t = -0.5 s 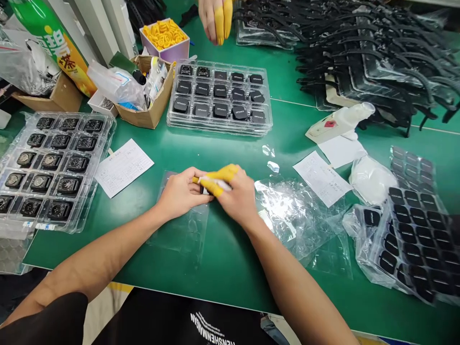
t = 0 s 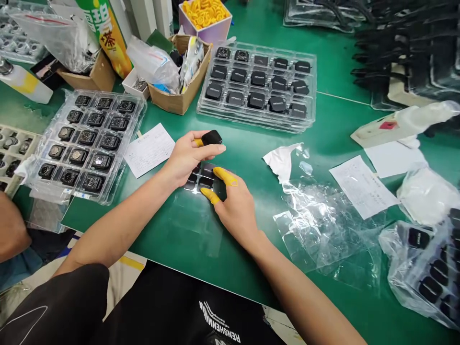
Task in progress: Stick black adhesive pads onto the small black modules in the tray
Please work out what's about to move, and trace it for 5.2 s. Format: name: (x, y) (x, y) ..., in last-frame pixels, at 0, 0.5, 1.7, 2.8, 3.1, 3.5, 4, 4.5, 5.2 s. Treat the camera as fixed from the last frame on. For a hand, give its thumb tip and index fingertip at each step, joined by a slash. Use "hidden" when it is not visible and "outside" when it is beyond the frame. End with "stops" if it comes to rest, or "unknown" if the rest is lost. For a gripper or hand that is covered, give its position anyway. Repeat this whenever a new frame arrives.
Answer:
small black square module: (211, 139) (213, 132) (237, 184) stops
clear backing sheet with black pads: (198, 202) (204, 202) (207, 196) stops
left hand: (226, 150)/(212, 137) (232, 154)/(212, 125) (241, 202)/(243, 177) stops
right hand: (205, 191)/(211, 172) (221, 184)/(210, 180) (242, 182)/(245, 177) (241, 181)/(246, 178) (241, 182)/(246, 177) (241, 181)/(246, 177) (239, 182)/(246, 177) (239, 180)/(244, 177) (242, 178)/(243, 170)

